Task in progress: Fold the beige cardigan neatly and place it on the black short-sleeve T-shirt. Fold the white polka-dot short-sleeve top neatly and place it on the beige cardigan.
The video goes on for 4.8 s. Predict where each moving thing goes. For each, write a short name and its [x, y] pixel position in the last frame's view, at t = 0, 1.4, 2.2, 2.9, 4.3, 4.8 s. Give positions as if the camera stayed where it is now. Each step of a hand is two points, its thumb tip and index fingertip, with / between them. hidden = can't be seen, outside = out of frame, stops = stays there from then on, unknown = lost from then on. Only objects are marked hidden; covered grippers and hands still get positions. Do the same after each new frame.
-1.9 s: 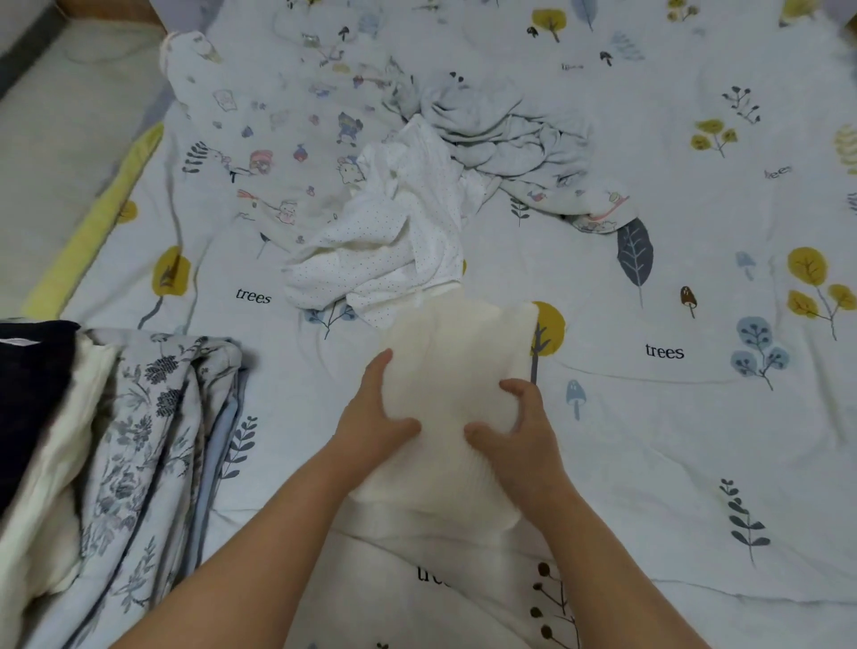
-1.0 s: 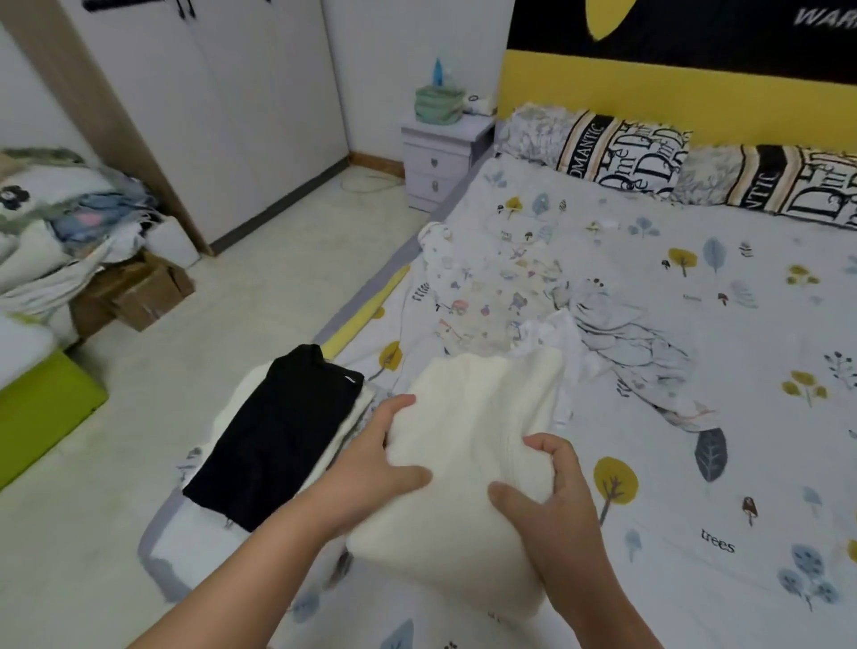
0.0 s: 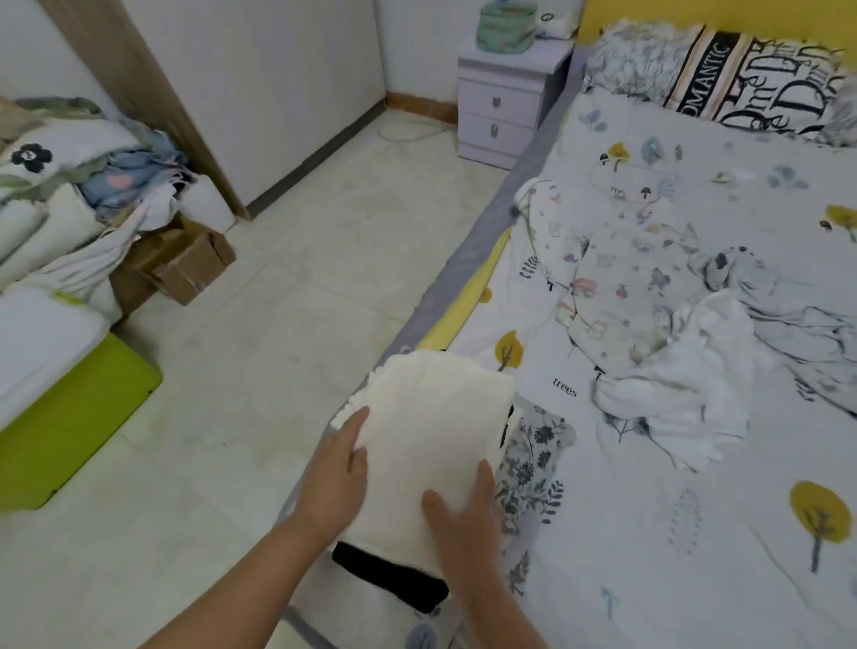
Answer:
beige cardigan: [418, 455] [426, 437] stops
white polka-dot short-sleeve top: [686, 381] [686, 381] [686, 381] [704, 393] hidden hidden
left hand: [360, 443]/[362, 402] [440, 441]/[446, 423] [665, 395]/[662, 375] [664, 428]/[660, 428] unknown
right hand: [429, 485]/[483, 448] [537, 503]/[542, 478] [792, 460]/[775, 437] [677, 443]/[670, 407] unknown

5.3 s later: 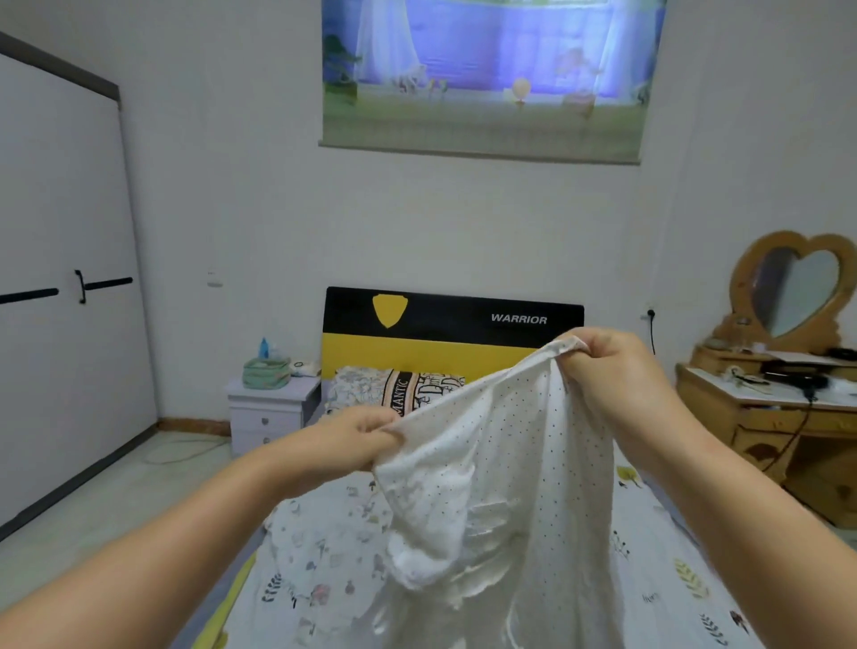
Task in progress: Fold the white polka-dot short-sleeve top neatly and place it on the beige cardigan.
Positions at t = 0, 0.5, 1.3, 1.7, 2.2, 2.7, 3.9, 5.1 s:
white polka-dot short-sleeve top: [495, 502] [488, 514] [453, 527] [461, 572] [414, 606] [408, 618] outside outside
left hand: [409, 440]/[409, 458] [422, 318]/[431, 345] [430, 545]/[402, 553] [393, 554]/[392, 568] [441, 439]/[446, 449] [378, 454]/[370, 462] [405, 633]/[404, 602] outside
right hand: [568, 350]/[537, 371] [566, 409]/[573, 440] [452, 417]/[453, 420] [526, 420]/[524, 430] [492, 591]/[506, 525] [510, 553]/[517, 565] outside outside

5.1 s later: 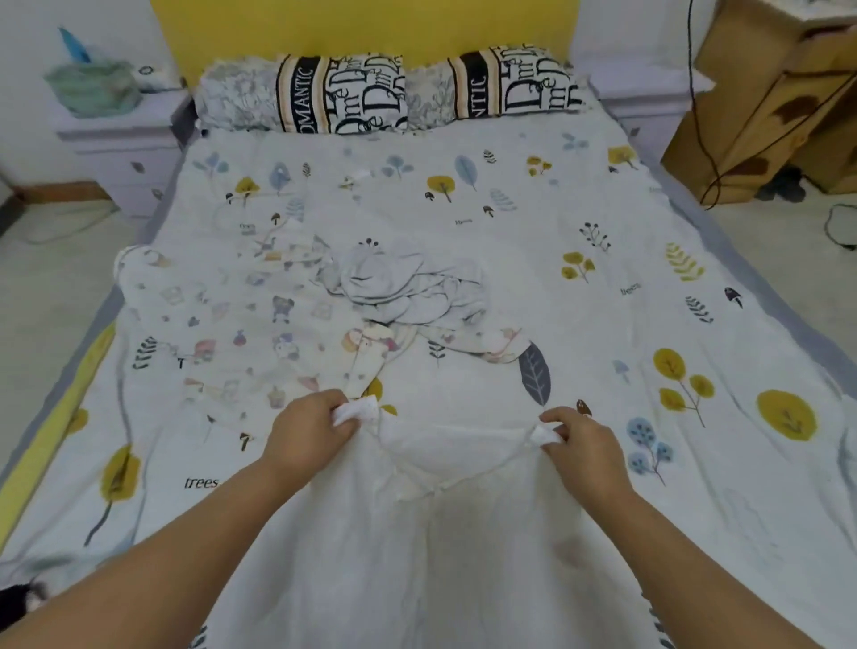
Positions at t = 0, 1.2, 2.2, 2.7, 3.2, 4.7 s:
white polka-dot short-sleeve top: [435, 562] [440, 543] [436, 599] [438, 581] [438, 581] [438, 532]
left hand: [352, 414]/[347, 425] [383, 456]/[377, 419] outside outside/[323, 610] [296, 476]/[293, 437] [361, 383]/[359, 393]
right hand: [547, 439]/[539, 419] [504, 462]/[522, 425] outside outside/[518, 610] [580, 521]/[594, 499] [552, 393]/[556, 404]

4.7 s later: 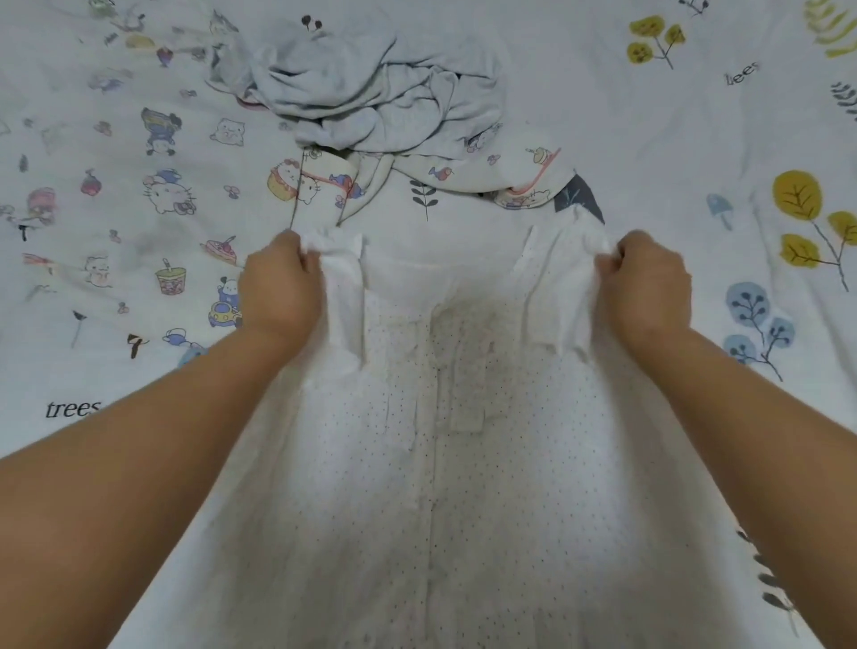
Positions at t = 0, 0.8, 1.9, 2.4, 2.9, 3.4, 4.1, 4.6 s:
white polka-dot short-sleeve top: [435, 448] [441, 481] [447, 537] [448, 520] [450, 525] [450, 395] [451, 355] [467, 429]
left hand: [299, 247]/[297, 262] [341, 368]/[328, 317] outside/[380, 594] [291, 614]/[351, 528] outside [304, 357]/[331, 366] [312, 296]/[258, 286] [312, 445]/[300, 445]
right hand: [616, 248]/[620, 266] [559, 375]/[572, 320] outside/[500, 620] [595, 621]/[565, 532] outside [590, 368]/[586, 401] [591, 316]/[644, 295] [602, 439]/[613, 405]

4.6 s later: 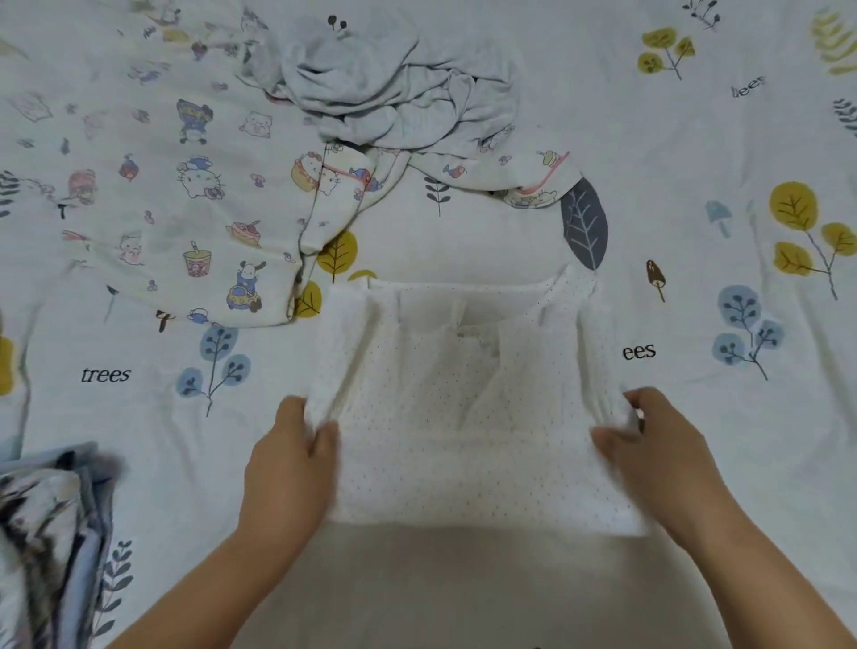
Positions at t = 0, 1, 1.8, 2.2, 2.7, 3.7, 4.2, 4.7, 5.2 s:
white polka-dot short-sleeve top: [469, 408] [471, 387] [458, 387] [395, 384] [380, 376] hidden hidden outside hidden
left hand: [326, 416]/[315, 415] [441, 389]/[425, 331] [441, 387]/[440, 348] [378, 328]/[381, 290] [349, 371]/[308, 325] unknown
right hand: [593, 423]/[606, 393] [498, 379]/[537, 322] [574, 423]/[571, 398] [341, 438]/[335, 340] [418, 380]/[447, 327] unknown

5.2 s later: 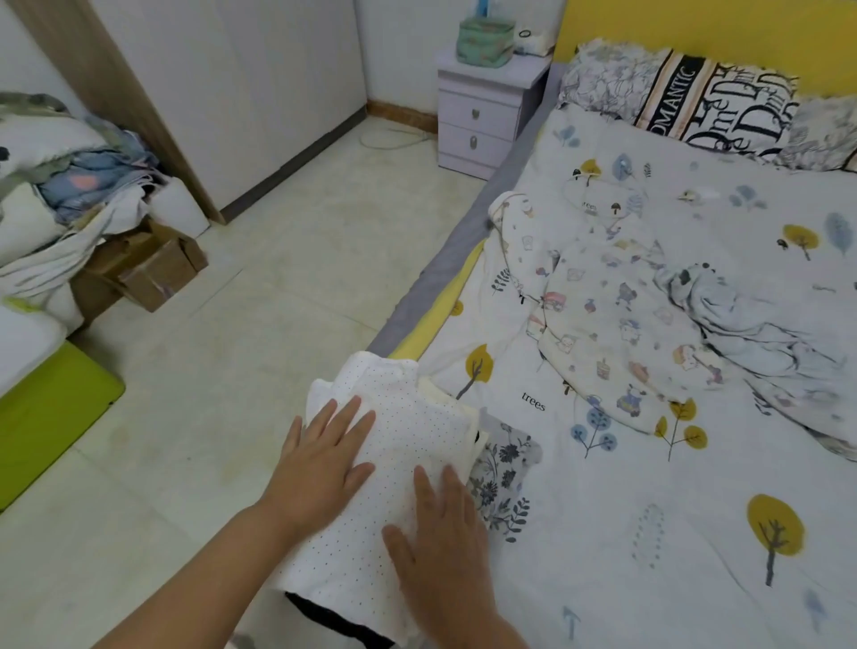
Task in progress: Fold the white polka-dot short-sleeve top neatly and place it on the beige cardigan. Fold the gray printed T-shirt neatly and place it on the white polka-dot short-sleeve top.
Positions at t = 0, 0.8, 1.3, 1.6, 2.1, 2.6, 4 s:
gray printed T-shirt: [757, 332] [757, 332] [757, 332] [757, 332] [750, 330] [795, 370] hidden
left hand: [378, 454]/[369, 400] [646, 399]/[645, 381] [689, 386]/[690, 362] [668, 393]/[672, 364] [661, 398]/[666, 368] [780, 392]/[773, 376] unknown
right hand: [396, 530]/[420, 452] [743, 456]/[735, 435] [831, 451]/[823, 429] [791, 405]/[797, 381] [792, 390]/[777, 383] [838, 389]/outside unknown

